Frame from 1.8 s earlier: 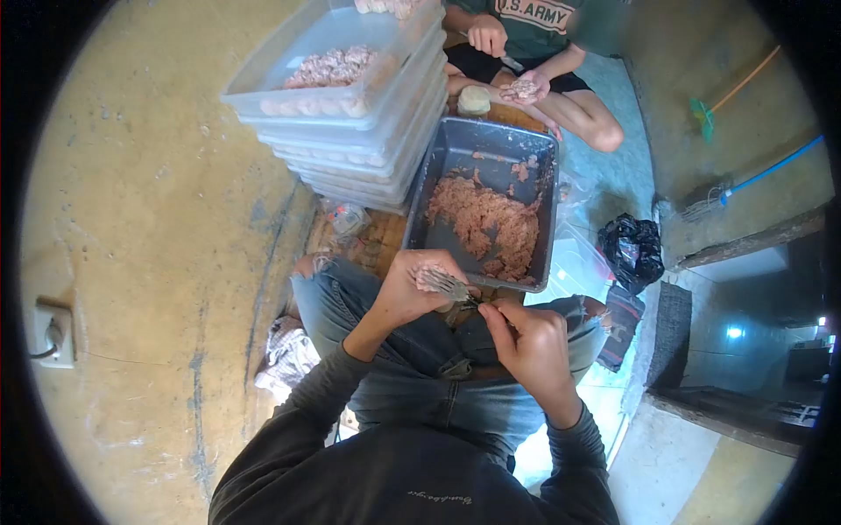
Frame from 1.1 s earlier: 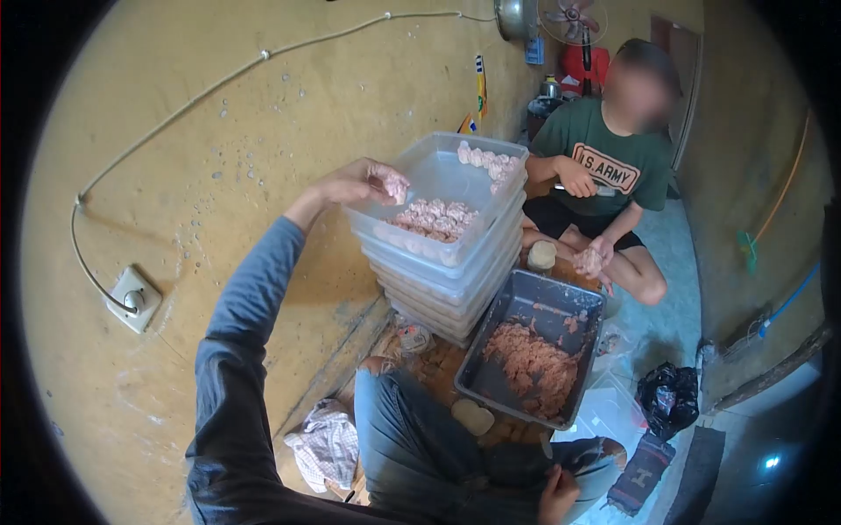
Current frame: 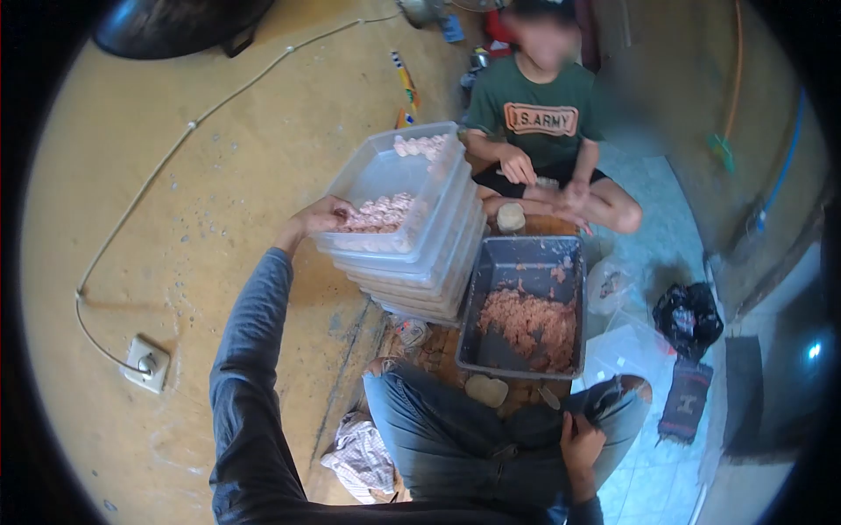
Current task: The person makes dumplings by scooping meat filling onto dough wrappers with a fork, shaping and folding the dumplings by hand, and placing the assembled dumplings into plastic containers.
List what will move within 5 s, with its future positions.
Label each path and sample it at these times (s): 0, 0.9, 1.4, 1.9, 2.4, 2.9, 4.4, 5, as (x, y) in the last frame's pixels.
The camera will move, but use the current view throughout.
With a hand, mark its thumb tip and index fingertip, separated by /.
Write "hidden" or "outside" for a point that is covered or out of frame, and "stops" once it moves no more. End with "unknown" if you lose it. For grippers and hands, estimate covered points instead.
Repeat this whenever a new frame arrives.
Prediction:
metal fork with black handle: (559, 407) (511, 349) (488, 321) (544, 340) (554, 375) (560, 384) (481, 313) (484, 369)
round dumpling wrapper with meat filling: hidden hidden hidden hidden hidden (493, 395) (437, 362) (464, 366)
left hand: (344, 229)/(357, 221) (502, 398)/(504, 391) (497, 399)/(499, 397) (494, 400)/(493, 399) (485, 394)/(485, 393) (482, 395)/(492, 384) (422, 356)/(442, 353) (456, 363)/(471, 363)
right hand: (567, 414)/(571, 426) (523, 325)/(529, 324) (489, 320)/(496, 321) (550, 346)/(552, 349) (559, 384)/(559, 384) (565, 394)/(564, 394) (487, 311)/(495, 312) (493, 369)/(502, 370)

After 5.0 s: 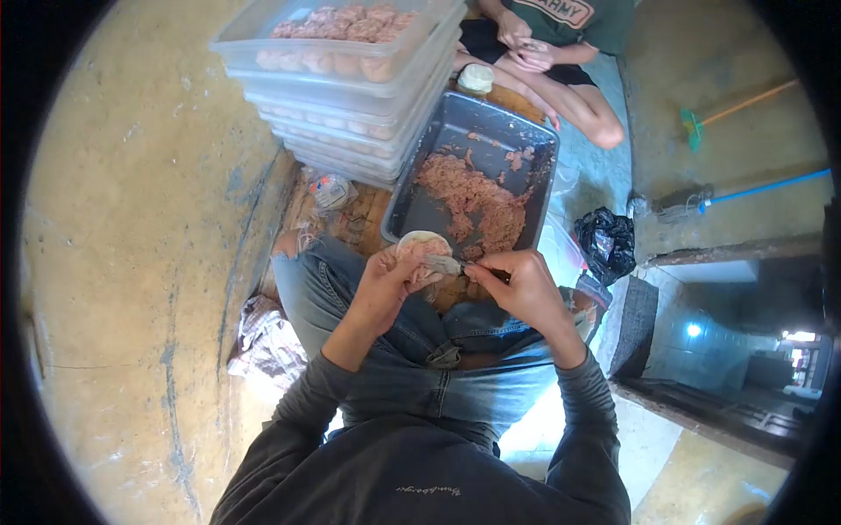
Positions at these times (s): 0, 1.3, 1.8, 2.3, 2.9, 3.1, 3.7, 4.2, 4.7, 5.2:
metal fork with black handle: (459, 268) hidden (484, 262) (490, 274) (460, 271) (454, 262) (533, 310) (506, 307) (543, 307) (492, 294)
round dumpling wrapper with meat filling: (422, 256) (455, 264) (411, 251) (459, 262) (408, 244) (421, 237) (439, 272) (496, 290) (463, 262) (461, 270)
left hand: (413, 251)/(429, 251) (457, 259)/(468, 252) (400, 243)/(410, 227) (460, 262)/(470, 246) (402, 231)/(424, 215) (419, 228)/(436, 199) (479, 319)/(483, 268) (529, 328)/(516, 291) (498, 296)/(495, 267) (483, 315)/(511, 273)
right hand: (473, 272)/(482, 272) (452, 210)/(454, 211) (503, 269)/(508, 272) (501, 281)/(503, 278) (475, 277)/(477, 283) (472, 273)/(470, 278) (538, 326)/(531, 326) (515, 321)/(510, 318) (553, 328)/(550, 328) (507, 312)/(511, 317)

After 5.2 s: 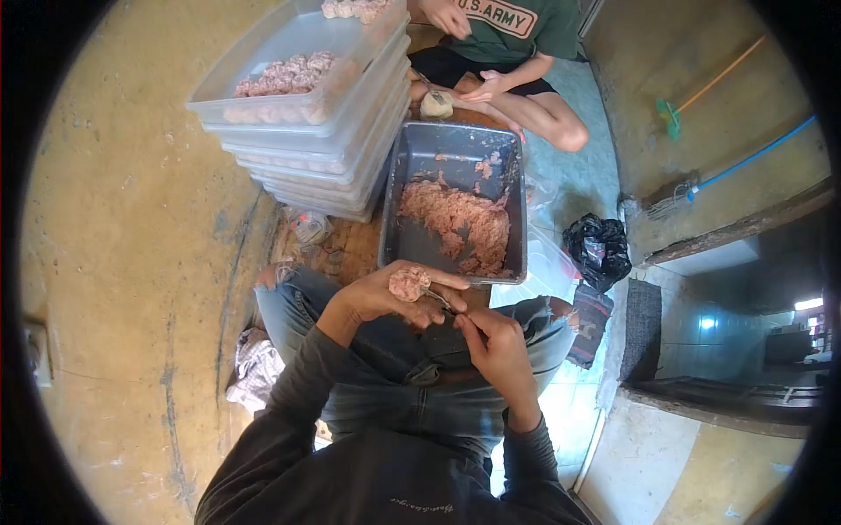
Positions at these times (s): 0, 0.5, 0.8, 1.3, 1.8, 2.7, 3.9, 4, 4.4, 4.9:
metal fork with black handle: (445, 304) (443, 327) (418, 314) (525, 379) (464, 325) (440, 336) (461, 356) (460, 349) (487, 333) (451, 323)
round dumpling wrapper with meat filling: (409, 283) (402, 298) (376, 283) (396, 273) (418, 289) (416, 324) (433, 342) (429, 338) (436, 317) (429, 309)
left hand: (431, 324)/(462, 282) (437, 333)/(411, 266) (402, 321)/(429, 289) (428, 303)/(428, 283) (443, 313)/(440, 285) (433, 336)/(425, 321) (453, 372)/(476, 340) (456, 365)/(477, 326) (454, 345)/(466, 305) (450, 330)/(436, 311)
right hand: (462, 321)/(468, 326) (459, 339)/(460, 336) (431, 330)/(436, 330) (520, 378)/(522, 366) (488, 352)/(478, 331) (463, 349)/(446, 330) (475, 377)/(465, 361) (480, 368)/(472, 349) (501, 350)/(498, 328) (472, 338)/(459, 319)

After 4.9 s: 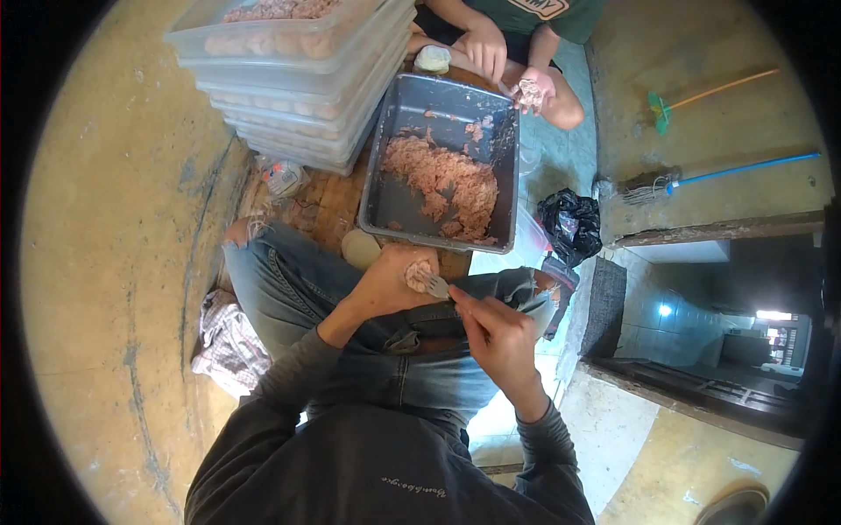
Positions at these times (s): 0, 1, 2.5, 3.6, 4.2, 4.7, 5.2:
metal fork with black handle: (448, 293) (441, 194) (459, 267) (476, 278) (520, 275) (482, 290) (478, 290)
round dumpling wrapper with meat filling: (420, 276) (377, 254) (417, 237) (428, 248) (355, 190) outside (243, 3)
left hand: (443, 300)/(429, 278) (403, 264)/(391, 261) (449, 267)/(433, 245) (461, 262)/(459, 241) (399, 235)/(411, 173) outside (232, 21)/(263, 3)
right hand: (470, 310)/(458, 289) (453, 204)/(449, 194) (489, 297)/(477, 265) (493, 306)/(490, 281) (533, 297)/(529, 283) (491, 303)/(490, 301) (488, 303)/(488, 303)

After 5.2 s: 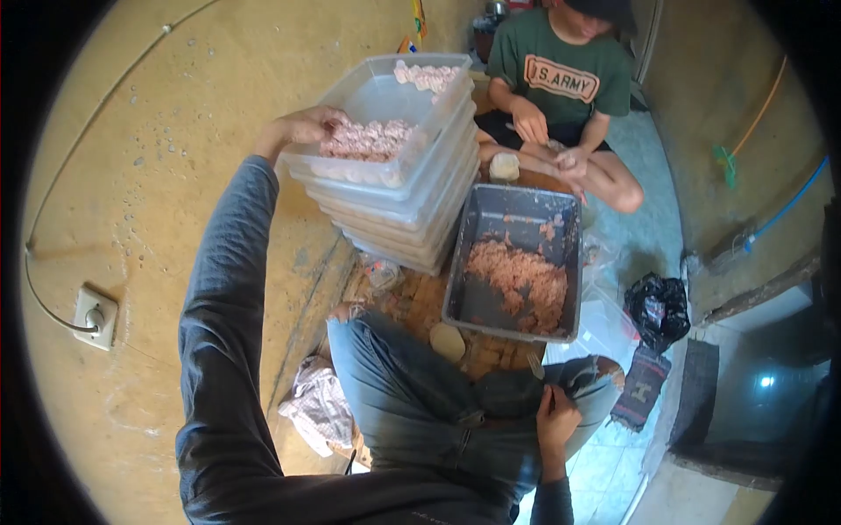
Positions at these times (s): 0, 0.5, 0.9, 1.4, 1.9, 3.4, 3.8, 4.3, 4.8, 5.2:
metal fork with black handle: (540, 375) (557, 355) (520, 314) (485, 276) (512, 290) (502, 347) (489, 347) (475, 350) (485, 346) (476, 343)
round dumpling wrapper with meat filling: (447, 343) (447, 343) (445, 334) (442, 334) (446, 348) (478, 330) (461, 325) (455, 335) (446, 328) (455, 329)
left hand: (328, 147)/(349, 132) (448, 346)/(455, 337) (452, 347)/(456, 342) (456, 355)/(459, 354) (445, 351)/(447, 349) (472, 309)/(489, 301) (446, 310)/(471, 304) (436, 296)/(481, 309) (439, 313)/(464, 307) (441, 310)/(466, 304)
right hand: (548, 387)/(549, 387) (560, 370)/(563, 366) (529, 296)/(539, 297) (486, 273)/(493, 275) (520, 295)/(520, 298) (514, 358)/(517, 361) (498, 363)/(503, 368) (489, 355)/(491, 355) (493, 358)/(497, 361) (486, 356)/(486, 360)

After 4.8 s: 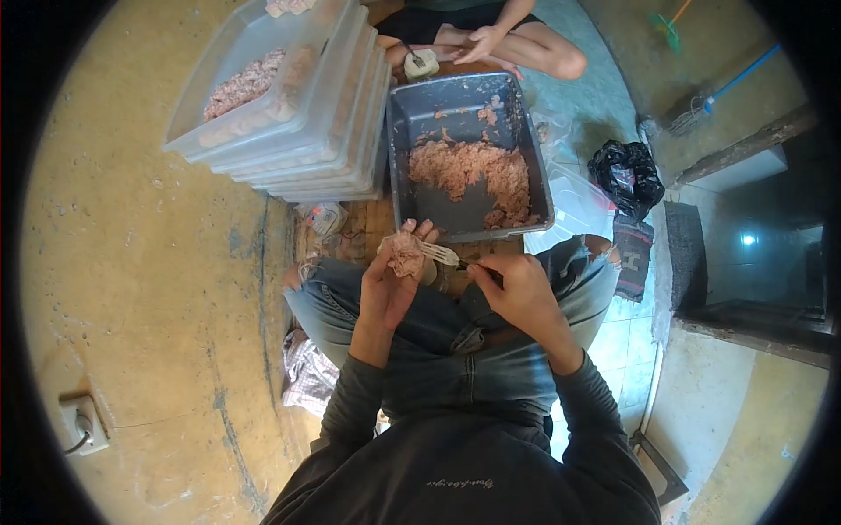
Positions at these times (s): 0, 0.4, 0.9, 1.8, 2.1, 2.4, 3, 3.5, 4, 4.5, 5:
metal fork with black handle: (455, 261) (443, 261) (446, 286) (451, 301) (460, 282) (449, 296) (437, 267) (469, 268) (464, 272) (478, 280) (449, 265)
round dumpling wrapper with meat filling: (403, 255) (413, 253) (400, 272) (402, 296) (394, 263) (394, 289) (405, 252) (405, 247) (423, 250) (433, 247) (430, 254)
left hand: (390, 240)/(417, 223) (390, 237)/(417, 220) (432, 294)/(425, 258) (435, 315)/(445, 224) (439, 291)/(433, 252) (434, 328)/(432, 228) (470, 276)/(416, 198) (440, 266)/(446, 246) (455, 267)/(446, 240) (454, 274)/(455, 223) (454, 270)/(437, 251)
right hand: (469, 272)/(475, 274) (459, 273)/(462, 277) (467, 299)/(467, 300) (471, 312)/(470, 310) (476, 300)/(479, 299) (470, 305)/(470, 301) (461, 293)/(464, 289) (485, 281)/(490, 275) (492, 286)/(483, 271) (505, 298)/(493, 271) (475, 281)/(460, 261)

